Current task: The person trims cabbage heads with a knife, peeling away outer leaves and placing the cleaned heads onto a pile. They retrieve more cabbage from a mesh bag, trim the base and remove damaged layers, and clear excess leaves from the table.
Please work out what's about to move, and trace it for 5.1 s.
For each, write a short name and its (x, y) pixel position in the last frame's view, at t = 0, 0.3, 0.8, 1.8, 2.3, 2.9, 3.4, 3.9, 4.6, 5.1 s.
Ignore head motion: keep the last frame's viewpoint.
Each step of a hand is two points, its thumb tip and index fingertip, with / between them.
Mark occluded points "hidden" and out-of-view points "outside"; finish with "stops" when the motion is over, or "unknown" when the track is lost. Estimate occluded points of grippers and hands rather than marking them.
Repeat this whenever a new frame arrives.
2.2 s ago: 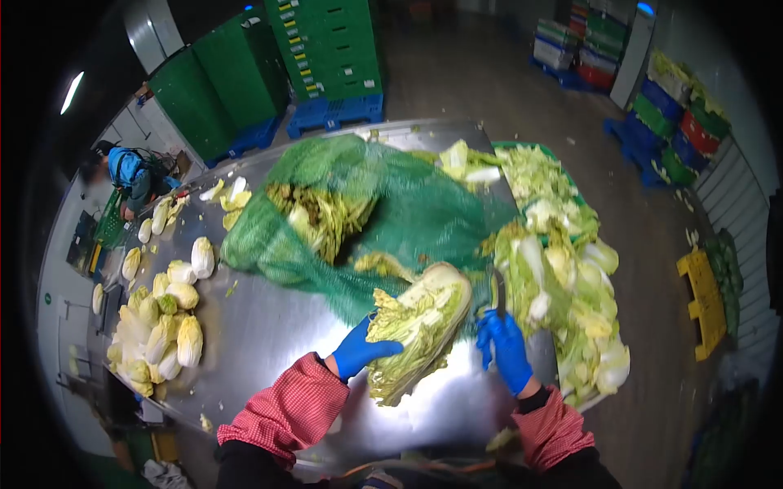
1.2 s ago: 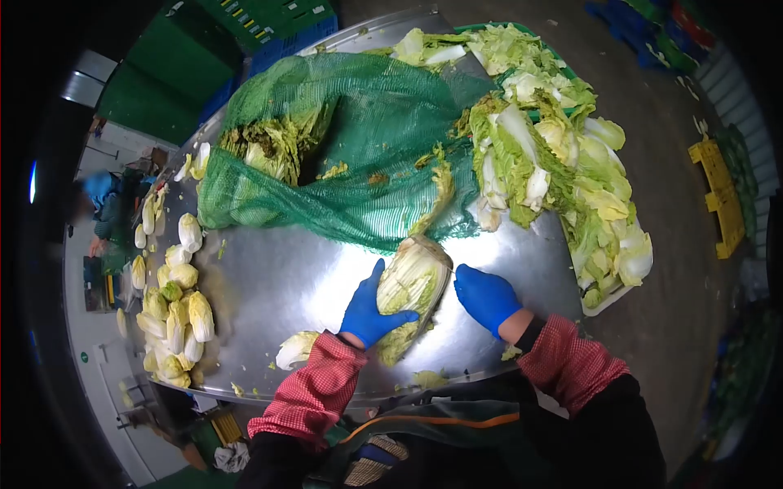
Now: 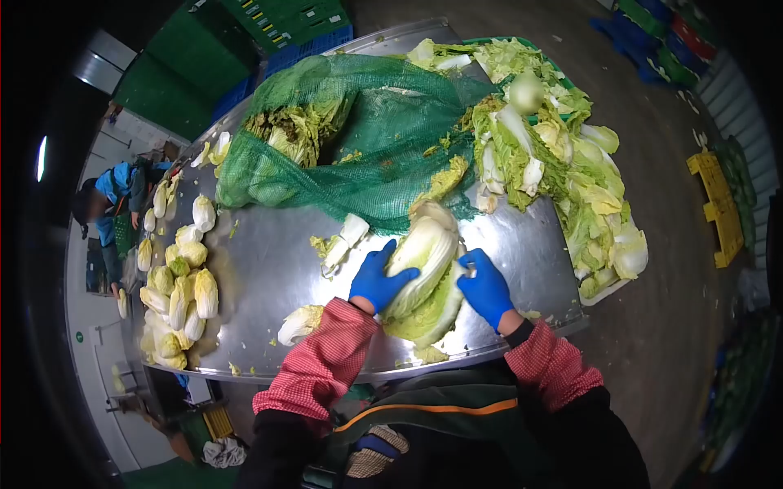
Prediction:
knife: (469, 269) (463, 261) (455, 249) (459, 251) (447, 244) (424, 231) (402, 234) (465, 259) (427, 230) (421, 227)
napa cabbage head: (422, 269) (418, 256) (421, 269) (406, 271) (397, 289) (407, 290) (390, 297) (406, 314) (406, 292) (394, 284)
left hand: (414, 274)/(391, 243) (420, 248)/(400, 227) (393, 258)/(361, 229) (410, 262)/(404, 243) (384, 277)/(388, 251) (364, 256)/(397, 247) (348, 268)/(387, 253) (380, 282)/(408, 275) (386, 267)/(406, 253) (346, 254)/(383, 234)
right hand: (462, 275)/(468, 261) (450, 264)/(465, 236) (437, 263)/(454, 237) (461, 260)/(464, 247) (422, 281)/(437, 242) (422, 276)/(428, 254) (411, 282)/(421, 245) (460, 269)/(457, 249) (438, 262)/(439, 235) (423, 270)/(424, 247)

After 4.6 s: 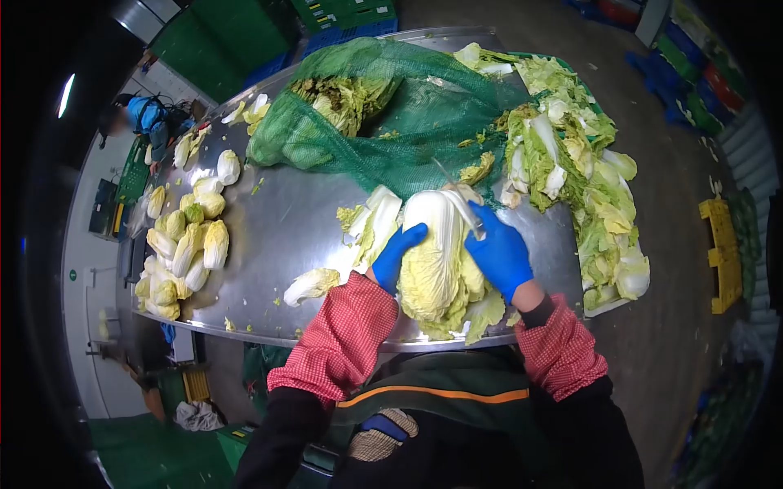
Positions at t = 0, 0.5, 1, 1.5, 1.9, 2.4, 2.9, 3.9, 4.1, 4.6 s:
knife: (462, 203) (459, 197) (470, 195) (507, 226) (471, 194) (499, 222) (470, 236) (465, 198) (473, 235) (481, 225)
napa cabbage head: (433, 257) (423, 245) (423, 256) (428, 273) (441, 244) (432, 268) (448, 252) (448, 246) (445, 255) (437, 264)
left hand: (422, 227)/(438, 222) (387, 208)/(422, 198) (399, 224)/(434, 224) (404, 226)/(440, 230) (407, 208)/(437, 208) (415, 227)/(449, 232) (439, 223)/(435, 204) (413, 206)/(447, 204) (438, 228)/(445, 213) (423, 235)/(442, 230)
right hand: (468, 234)/(471, 210) (456, 235)/(457, 217) (463, 232)/(470, 223) (490, 235)/(496, 225) (466, 237)/(467, 217) (493, 231)/(495, 215) (449, 252)/(467, 218) (461, 242)/(475, 213) (463, 252)/(471, 216) (501, 230)/(504, 215)

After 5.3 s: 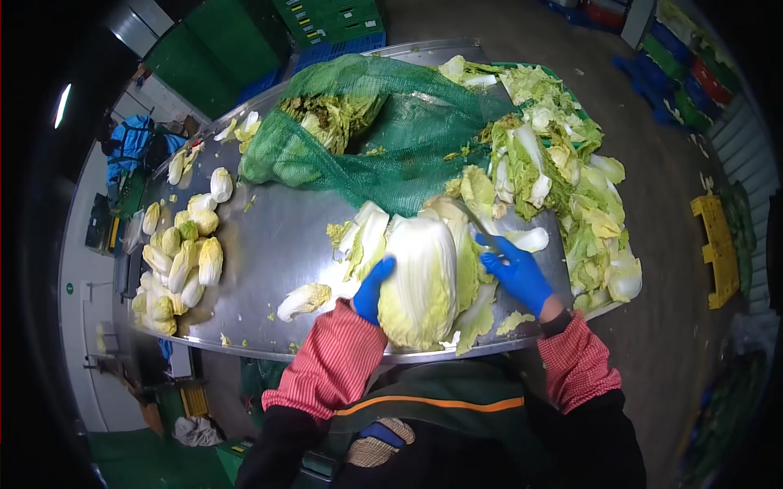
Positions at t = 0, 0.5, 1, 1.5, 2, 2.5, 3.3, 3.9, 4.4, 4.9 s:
knife: (473, 224) (451, 235) (448, 225) (470, 248) (354, 211) (328, 246) (375, 267) (361, 213) (323, 175) (318, 177)
napa cabbage head: (418, 279) (430, 278) (413, 276) (401, 271) (369, 242) (202, 251) (157, 306) stops
napa cabbage head: hidden hidden hidden hidden hidden hidden hidden (272, 142) (272, 142) (291, 137)
green mesh bag: (369, 128) (369, 128) (369, 128) (369, 128) (369, 128) (369, 128) (367, 127) (360, 136) (344, 130) (357, 137)
bunch of loose cabbage leaves: (471, 263) (471, 263) (471, 263) (471, 263) (471, 263) (471, 263) (447, 250) (478, 217) (485, 225) (485, 225)
left hand: (389, 259)/(424, 247) (424, 253)/(421, 235) (385, 235)/(427, 225) (388, 241)/(413, 233) (323, 263)/(347, 245) (174, 253)/(180, 249) (314, 162)/(302, 118) (269, 192)/(266, 190) (230, 164)/(232, 159) (287, 119)/(267, 119)
right hand: (482, 259)/(480, 237) (449, 274)/(453, 243) (440, 268)/(445, 244) (455, 262)/(467, 237) (356, 248)/(359, 231) (332, 269)/(332, 260) (390, 289)/(389, 269) (371, 229)/(364, 210) (318, 179)/(314, 169) (316, 186)/(313, 177)

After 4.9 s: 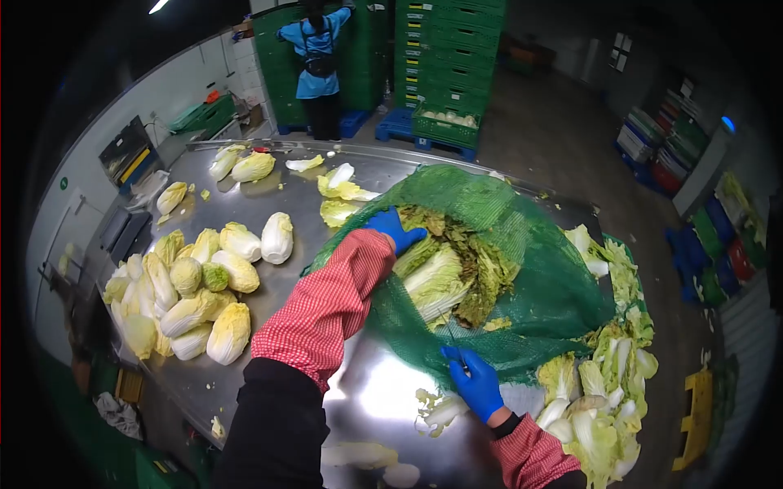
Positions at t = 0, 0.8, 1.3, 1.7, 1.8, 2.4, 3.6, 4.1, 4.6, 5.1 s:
knife: (458, 355) (526, 348) (497, 424) (528, 442) (509, 440) hidden (495, 434) (508, 453) (512, 465) (511, 465)
napa cabbage head: (414, 254) (379, 346) (385, 349) (400, 419) (441, 452) (438, 446) (446, 459) (451, 469) outside (461, 488)
left hand: (423, 233)/(389, 208) (406, 407)/(403, 372) (409, 342)/(338, 327) (410, 445)/(379, 385) (432, 483)/(424, 426) (430, 475)/(426, 426) (451, 478)/(433, 439) (448, 476)/(452, 448) outside/(458, 460) outside/(470, 452)
right hand: (451, 364)/(449, 349) (511, 368)/(498, 361) (485, 444)/(474, 439) (514, 464)/(508, 456) (501, 463)/(495, 454) (489, 456)/(484, 454) (475, 459)/(487, 443) (487, 481)/(504, 457) outside/(503, 475) outside/(500, 473)

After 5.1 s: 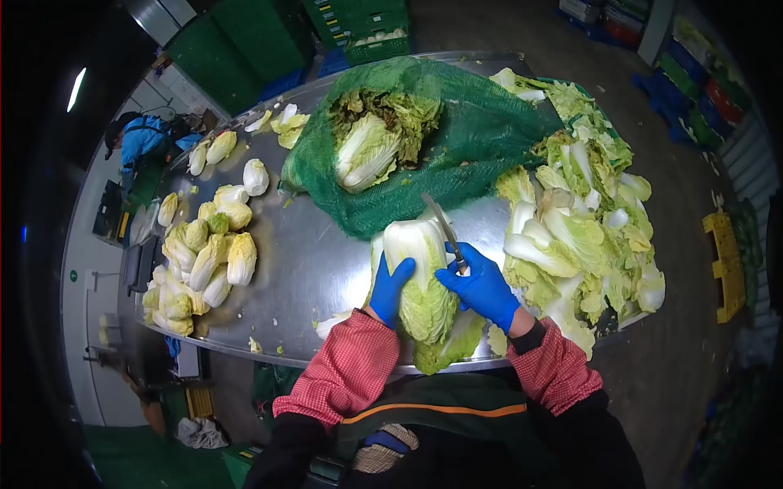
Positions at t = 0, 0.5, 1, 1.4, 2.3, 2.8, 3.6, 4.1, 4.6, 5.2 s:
knife: (445, 232) (505, 242) (455, 225) (482, 228) (459, 239) (467, 262) (405, 249) (410, 247) (461, 271) (404, 227)
napa cabbage head: (420, 279) (392, 261) (427, 276) (433, 297) (423, 299) (410, 312) (393, 298) (392, 297) (430, 301) (391, 282)
bunch of loose cabbage leaves: (453, 336) (461, 274) (465, 303) stops
left hand: (414, 262)/(411, 237) (354, 239)/(396, 227) (402, 241)/(424, 237) (415, 274)/(431, 265) (394, 263)/(427, 262) (393, 259)/(428, 266) (375, 258)/(410, 261) (352, 255)/(405, 249) (413, 268)/(420, 253) (357, 284)/(366, 261)
right hand: (438, 274)/(446, 250) (494, 264)/(495, 241) (449, 268)/(460, 237) (476, 250)/(487, 237) (453, 274)/(455, 261) (465, 279)/(467, 251) (408, 286)/(416, 265) (410, 283)/(419, 277) (450, 283)/(454, 257) (400, 265)/(402, 255)

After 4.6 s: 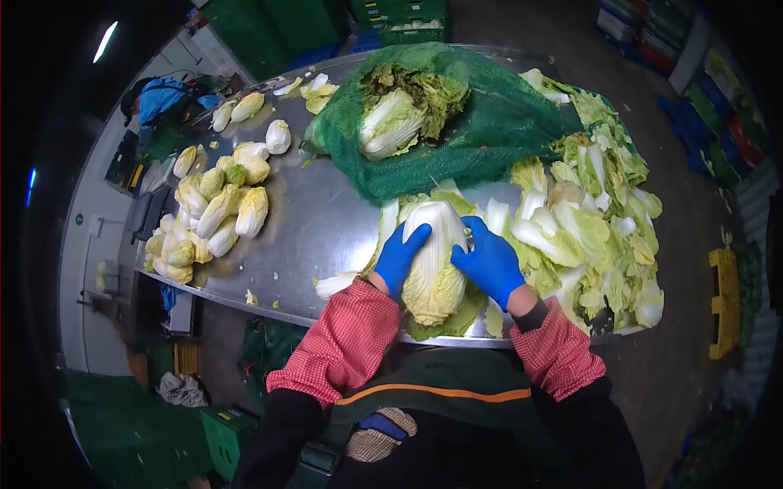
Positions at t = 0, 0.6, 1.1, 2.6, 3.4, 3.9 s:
knife: (469, 236) (420, 187) (313, 218) (481, 154) (459, 155) (491, 127)
napa cabbage head: (434, 262) (400, 237) (192, 226) hidden hidden hidden
napa cabbage head: (391, 123) (391, 123) (391, 123) (399, 119) (405, 122) (424, 134)
bunch of loose cabbage leaves: (471, 287) (471, 287) (471, 287) (515, 244) (539, 244) (539, 244)
left hand: (423, 225)/(431, 216) (368, 231)/(378, 215) (191, 223)/(198, 222) (395, 104)/(380, 97) (419, 104)/(389, 81) (452, 136)/(436, 103)
right hand: (456, 246)/(463, 222) (411, 222)/(414, 215) (313, 241)/(320, 235) (481, 174)/(476, 173) (455, 170)/(449, 172) (482, 140)/(478, 145)

